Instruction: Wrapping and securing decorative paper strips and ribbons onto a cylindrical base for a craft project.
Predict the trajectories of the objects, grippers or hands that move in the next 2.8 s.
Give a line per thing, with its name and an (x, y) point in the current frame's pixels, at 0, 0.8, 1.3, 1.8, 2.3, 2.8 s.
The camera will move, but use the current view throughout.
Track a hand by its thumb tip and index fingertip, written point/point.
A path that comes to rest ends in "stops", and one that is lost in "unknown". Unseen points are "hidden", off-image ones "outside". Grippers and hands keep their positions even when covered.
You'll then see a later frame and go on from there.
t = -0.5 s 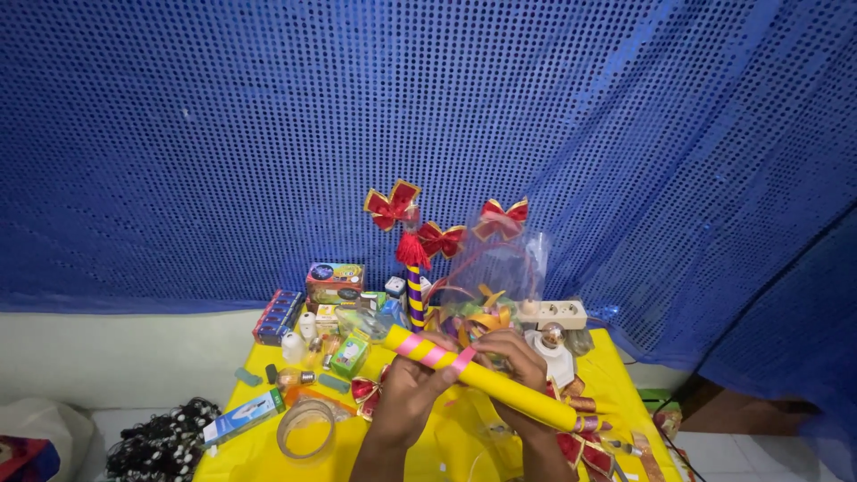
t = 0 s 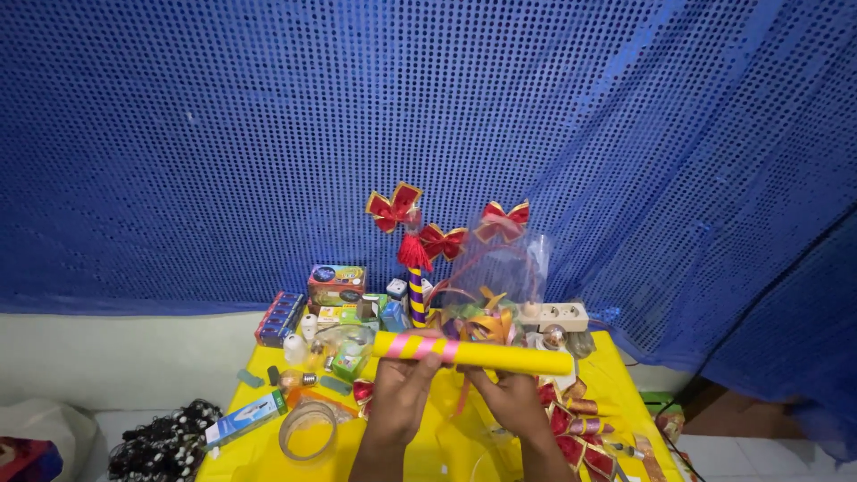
yellow tube with clear bulb at one end: (466, 353) (436, 330) (440, 339) (458, 365) (464, 404) (434, 346)
pink ribbon strip: (451, 353) (456, 358) (494, 362) (521, 368) (507, 374) (446, 351)
left hand: (436, 359)/(437, 337) (408, 342)/(406, 320) (421, 345)/(419, 326) (439, 365)/(441, 345) (437, 390)/(443, 368) (402, 348)/(404, 329)
right hand: (468, 370)/(467, 355) (487, 395)/(484, 396) (567, 392)/(555, 396) (625, 410)/(591, 355) (579, 348)/(550, 313) (457, 377)/(453, 363)

